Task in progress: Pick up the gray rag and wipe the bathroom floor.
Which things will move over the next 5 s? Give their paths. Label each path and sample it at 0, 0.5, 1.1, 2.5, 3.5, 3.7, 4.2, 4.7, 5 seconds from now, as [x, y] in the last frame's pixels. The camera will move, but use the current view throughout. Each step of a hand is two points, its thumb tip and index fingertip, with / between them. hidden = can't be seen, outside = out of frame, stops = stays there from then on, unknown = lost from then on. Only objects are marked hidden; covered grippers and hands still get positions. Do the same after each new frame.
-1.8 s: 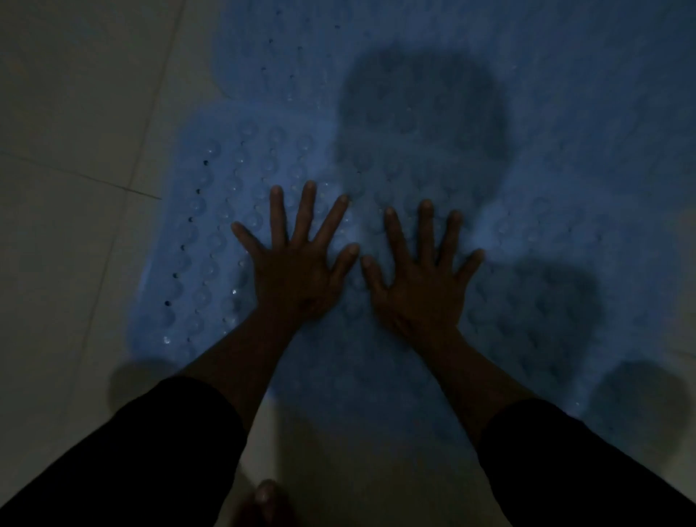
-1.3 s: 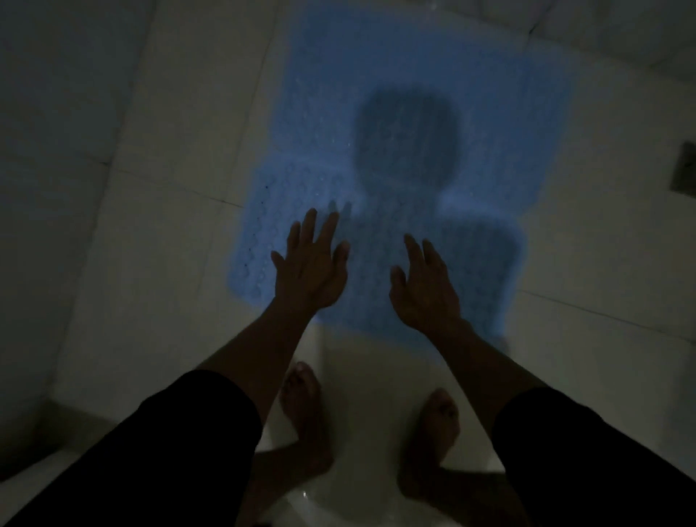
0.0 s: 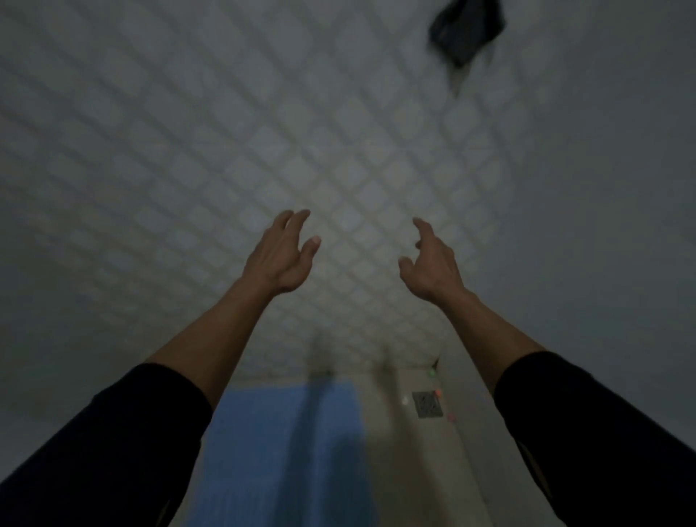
gray rag: [465, 30] [465, 30] [465, 30] [423, 117] [444, 357] [450, 373] [422, 398] [393, 399] [385, 392]
left hand: [315, 235]/[302, 210] [405, 142]/[393, 108] [458, 47]/[442, 20] [392, 84]/[384, 98] [422, 351]/[408, 335] [419, 361]/[419, 352] [400, 388]/[400, 386] [386, 390]/[378, 391] [377, 386]/[371, 383]
right hand: [401, 257]/[418, 218] [483, 156]/[507, 120] [520, 46]/[527, 33] [476, 84]/[472, 94] [474, 336]/[476, 323] [477, 359]/[479, 348] [443, 385]/[438, 381] [406, 396]/[407, 389] [398, 391]/[400, 383]

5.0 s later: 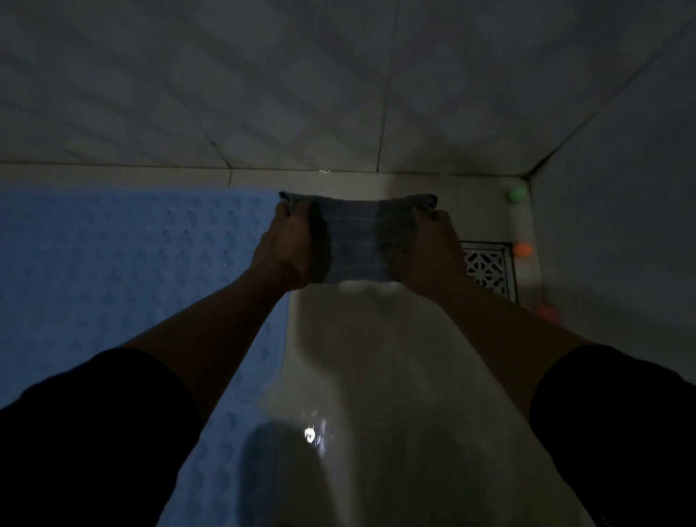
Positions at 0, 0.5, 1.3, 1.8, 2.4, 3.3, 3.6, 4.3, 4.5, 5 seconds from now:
gray rag: [358, 238] [349, 197] [351, 222] [345, 289] [335, 407] [345, 477] [351, 511] outside outside outside
left hand: [330, 217]/[317, 207] [323, 205]/[310, 179] [336, 246]/[331, 215] [330, 312]/[333, 274] [313, 427]/[329, 382] [338, 514]/[329, 457] outside/[332, 482] outside outside outside
right hand: [396, 242]/[411, 216] [377, 200]/[390, 175] [357, 241]/[352, 211] [357, 319]/[349, 279] [344, 436]/[348, 391] [345, 513]/[344, 463] outside/[347, 497] outside outside outside

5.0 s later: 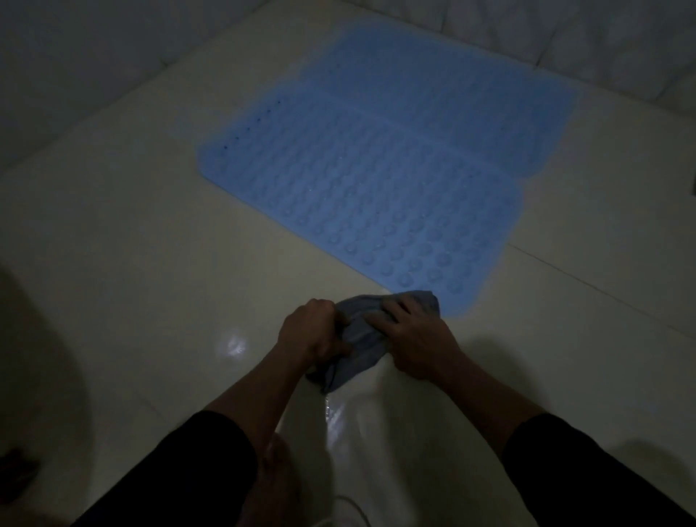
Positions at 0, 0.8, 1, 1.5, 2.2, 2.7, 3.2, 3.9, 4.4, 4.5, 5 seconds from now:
gray rag: [364, 330] [236, 241] [218, 233] [192, 212] [162, 158] [180, 125] [219, 91] [249, 75] [281, 53] [286, 50] [314, 32]
left hand: [360, 352]/[348, 326] [231, 254]/[222, 252] [215, 250]/[200, 232] [196, 234]/[169, 204] [177, 173]/[150, 157] [195, 148]/[174, 125] [227, 110]/[220, 84] [253, 87]/[249, 62] [280, 63]/[278, 46] [285, 60]/[284, 42] [317, 53]/[311, 28]
right hand: [395, 350]/[373, 322] [260, 248]/[242, 237] [256, 252]/[225, 225] [220, 224]/[195, 199] [176, 166]/[172, 153] [197, 141]/[191, 111] [235, 122]/[231, 81] [262, 106]/[262, 86] [297, 63]/[299, 60] [301, 60]/[304, 58] [330, 58]/[328, 39]

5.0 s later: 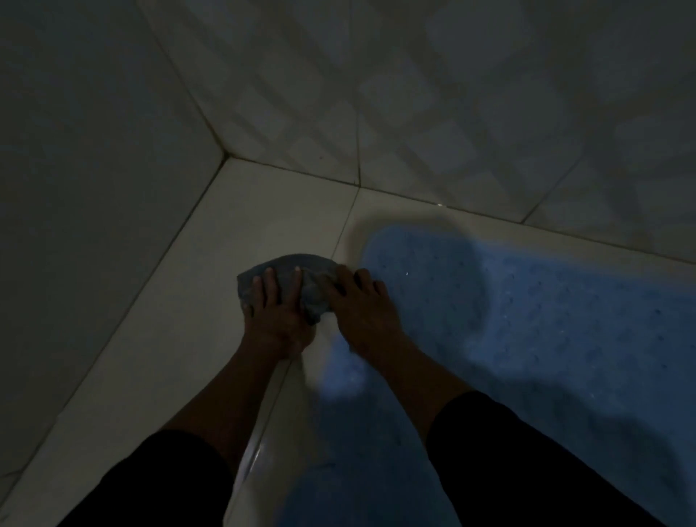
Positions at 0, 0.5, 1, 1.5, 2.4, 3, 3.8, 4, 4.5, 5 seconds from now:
gray rag: [303, 283] [326, 235] [332, 224] [374, 202] [472, 226] [587, 251] outside outside outside outside
left hand: [318, 316]/[292, 267] [335, 269]/[313, 246] [352, 252]/[318, 221] [371, 222]/[356, 197] [455, 239]/[451, 211] [566, 266]/[561, 233] outside/[695, 269] outside outside outside
right hand: [351, 334]/[334, 290] [366, 256]/[349, 235] [372, 248]/[353, 215] [415, 214]/[401, 215] [514, 265]/[498, 238] [644, 271]/[611, 264] outside outside outside outside

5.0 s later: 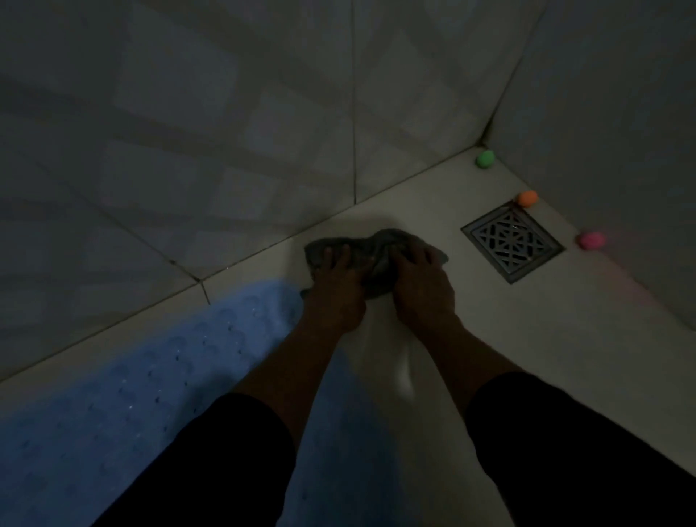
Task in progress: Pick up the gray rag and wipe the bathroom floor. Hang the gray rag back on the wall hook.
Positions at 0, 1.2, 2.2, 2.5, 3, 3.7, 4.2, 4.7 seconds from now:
gray rag: [373, 259] [211, 312] hidden hidden hidden hidden hidden hidden
left hand: [355, 292]/[369, 252] [199, 318]/[199, 337] unknown
right hand: [393, 276]/[394, 250] [227, 287]/[229, 299] unknown

